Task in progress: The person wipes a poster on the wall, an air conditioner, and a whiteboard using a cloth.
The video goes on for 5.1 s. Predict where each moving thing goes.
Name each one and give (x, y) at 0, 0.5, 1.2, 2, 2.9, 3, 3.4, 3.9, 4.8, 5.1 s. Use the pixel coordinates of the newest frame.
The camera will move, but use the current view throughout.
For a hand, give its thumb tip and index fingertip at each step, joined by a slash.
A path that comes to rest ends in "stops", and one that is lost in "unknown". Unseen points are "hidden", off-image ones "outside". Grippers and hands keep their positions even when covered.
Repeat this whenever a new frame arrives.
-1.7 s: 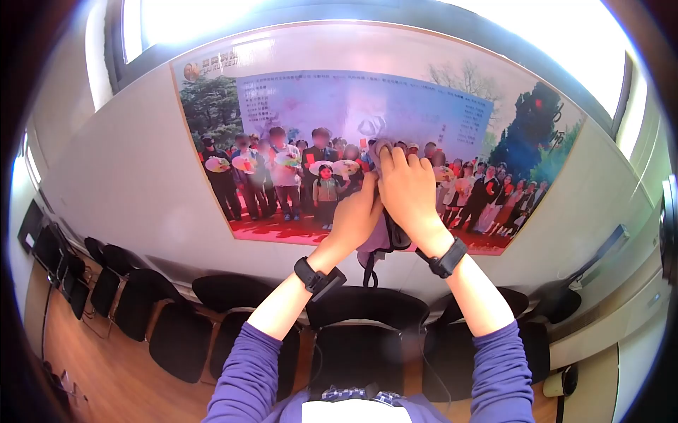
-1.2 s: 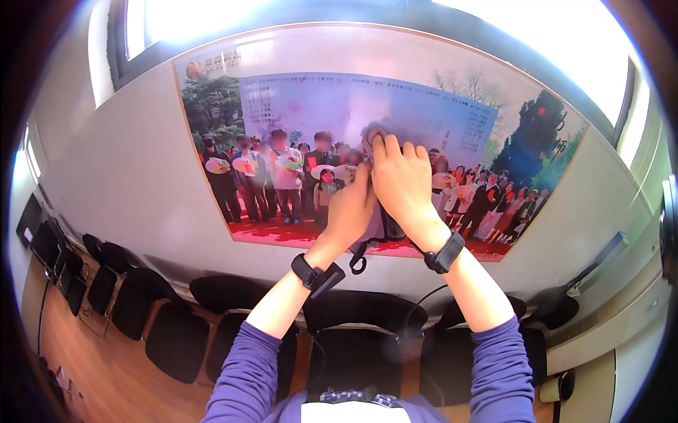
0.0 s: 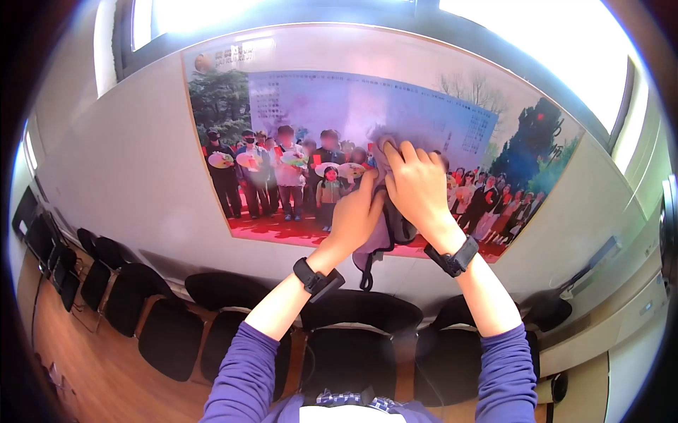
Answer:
purple-gray cleaning cloth: (385, 209) (380, 205) (377, 193) (369, 192) (370, 196) (371, 196) (377, 201) (376, 199) (381, 201) (385, 206)
left hand: (381, 194)/(375, 174) (375, 193)/(371, 174) (370, 179)/(362, 156) (366, 167)/(377, 122) (367, 172)/(377, 126) (364, 174)/(376, 128) (369, 181)/(376, 129) (370, 179)/(377, 126) (375, 189)/(375, 138) (382, 206)/(374, 158)
right hand: (393, 170)/(391, 145) (397, 176)/(391, 146) (390, 161)/(383, 132) (382, 169)/(385, 143) (380, 174)/(385, 147) (381, 175)/(385, 148) (391, 184)/(392, 157) (388, 178)/(391, 147) (392, 186)/(390, 156) (391, 191)/(392, 165)

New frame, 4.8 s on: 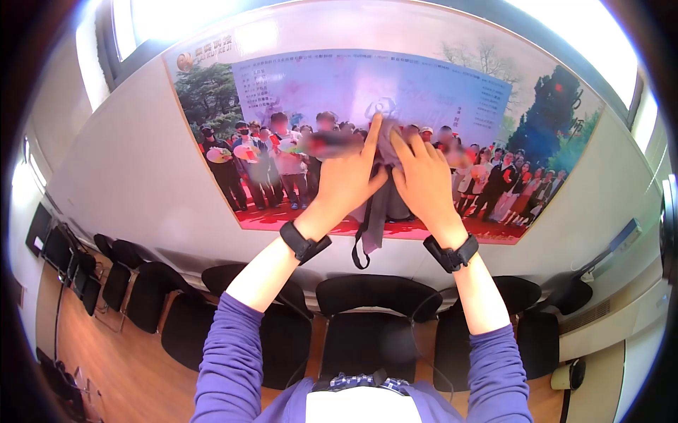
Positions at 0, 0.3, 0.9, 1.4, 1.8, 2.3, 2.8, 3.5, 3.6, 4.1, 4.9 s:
purple-gray cleaning cloth: (387, 185) (391, 191) (388, 176) (399, 184) (401, 182) (408, 169) (409, 171) (408, 179) (409, 180) (401, 184) (403, 195)
left hand: (380, 172)/(375, 116) (389, 190)/(376, 139) (387, 138)/(364, 110) (401, 141)/(382, 106) (400, 173)/(372, 131) (395, 156)/(363, 110) (393, 157)/(364, 112) (389, 159)/(371, 110) (389, 159)/(376, 112) (392, 161)/(381, 122) (392, 189)/(383, 146)
right hand: (399, 168)/(393, 135) (397, 174)/(396, 145) (385, 123)/(384, 108) (395, 112)/(398, 98) (392, 125)/(393, 112) (417, 113)/(421, 101) (422, 117)/(427, 107) (414, 133)/(420, 119) (414, 131)/(420, 119) (386, 125)/(378, 107) (402, 150)/(393, 134)

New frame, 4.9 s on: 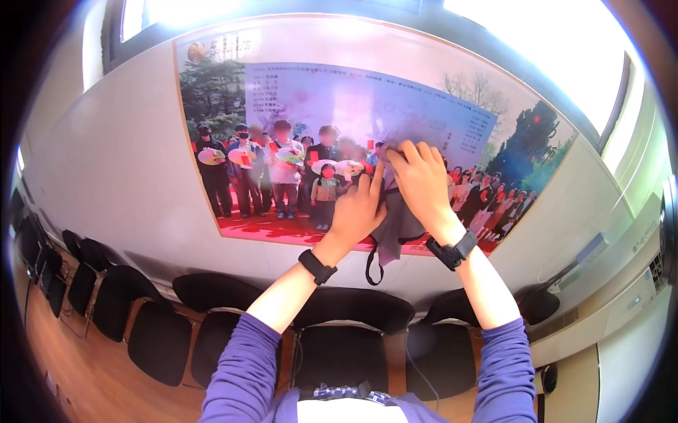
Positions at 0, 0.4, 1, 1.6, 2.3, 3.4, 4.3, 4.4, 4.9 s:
purple-gray cleaning cloth: (394, 209) (393, 211) (383, 179) (389, 207) (379, 183) (381, 189) (375, 187) (377, 192) (374, 180)
left hand: (381, 204)/(378, 163) (380, 207)/(375, 170) (399, 188)/(372, 144) (400, 203)/(384, 172) (393, 181)/(368, 149) (384, 197)/(372, 162) (368, 179)/(372, 156) (368, 187)/(375, 164) (363, 163)/(370, 144)
right hand: (399, 168)/(392, 153) (394, 173)/(387, 158) (390, 138)/(384, 119) (396, 171)/(394, 152) (387, 156)/(383, 131) (389, 168)/(387, 151) (386, 154)/(384, 143) (390, 163)/(388, 151) (385, 147)/(384, 135)

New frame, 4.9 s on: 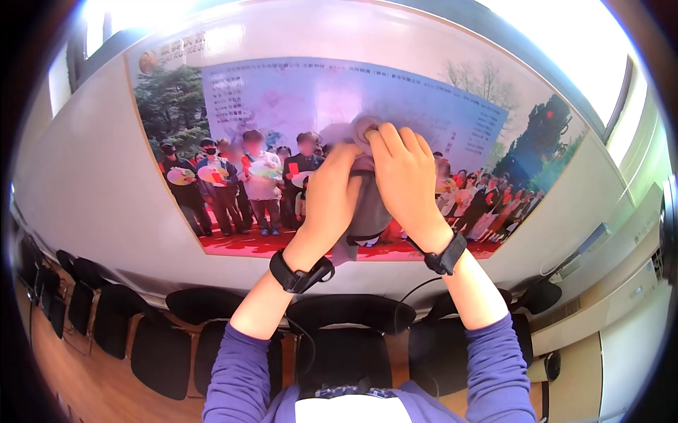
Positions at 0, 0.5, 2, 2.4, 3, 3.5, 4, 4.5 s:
purple-gray cleaning cloth: (366, 196) (372, 204) (371, 205) (371, 207) (371, 209) (370, 213) (375, 236) (369, 217)
left hand: (351, 175)/(359, 152) (359, 190)/(365, 165) (354, 170)/(356, 159) (355, 166)/(356, 156) (357, 169)/(358, 156) (358, 169)/(355, 157) (360, 223)/(359, 194) (352, 223)/(340, 212)
right hand: (378, 155)/(375, 141) (383, 169)/(379, 150) (378, 159)/(382, 149) (377, 156)/(380, 146) (376, 157)/(380, 147) (374, 156)/(378, 147) (391, 195)/(391, 174) (395, 184)/(400, 157)

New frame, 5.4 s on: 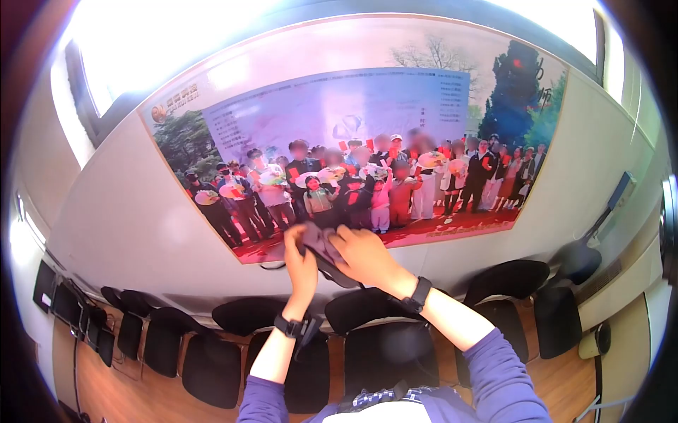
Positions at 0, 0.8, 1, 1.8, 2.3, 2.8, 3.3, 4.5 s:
purple-gray cleaning cloth: (326, 254) (400, 220) (422, 241) (368, 315) (375, 345) (387, 337) (440, 258) (321, 228)
left hand: (307, 246)/(303, 227) (376, 231)/(379, 207) (405, 237)/(411, 219) (358, 301)/(360, 289) (365, 325)/(366, 314) (370, 317)/(371, 307) (417, 265)/(414, 248) (326, 243)/(308, 228)
right hand: (339, 258)/(330, 238) (415, 220)/(418, 201) (431, 239)/(433, 221) (379, 308)/(379, 303) (385, 329)/(387, 321) (387, 312)/(389, 307) (453, 243)/(452, 237) (325, 229)/(314, 211)

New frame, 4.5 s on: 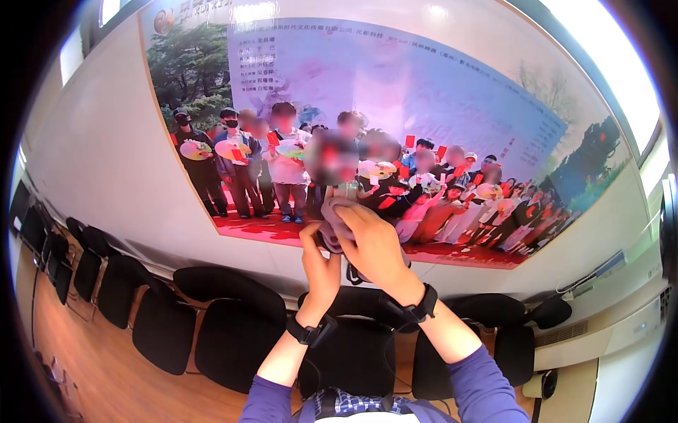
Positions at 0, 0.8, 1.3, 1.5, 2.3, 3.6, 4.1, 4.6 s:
purple-gray cleaning cloth: (337, 227) (343, 224) (410, 244) (434, 213) (414, 207) (405, 229) (405, 226) (427, 232)
left hand: (333, 243)/(318, 221) (347, 236)/(331, 218) (391, 261)/(399, 238) (411, 222)/(424, 194) (407, 220)/(408, 206) (381, 201)/(431, 138) (377, 195)/(424, 131) (404, 201)/(419, 121)
right hand: (345, 234)/(339, 208) (351, 238)/(344, 211) (416, 255)/(420, 230) (438, 228)/(449, 194) (418, 221)/(424, 195) (422, 222)/(420, 203) (422, 221)/(422, 203) (449, 183)/(459, 133)

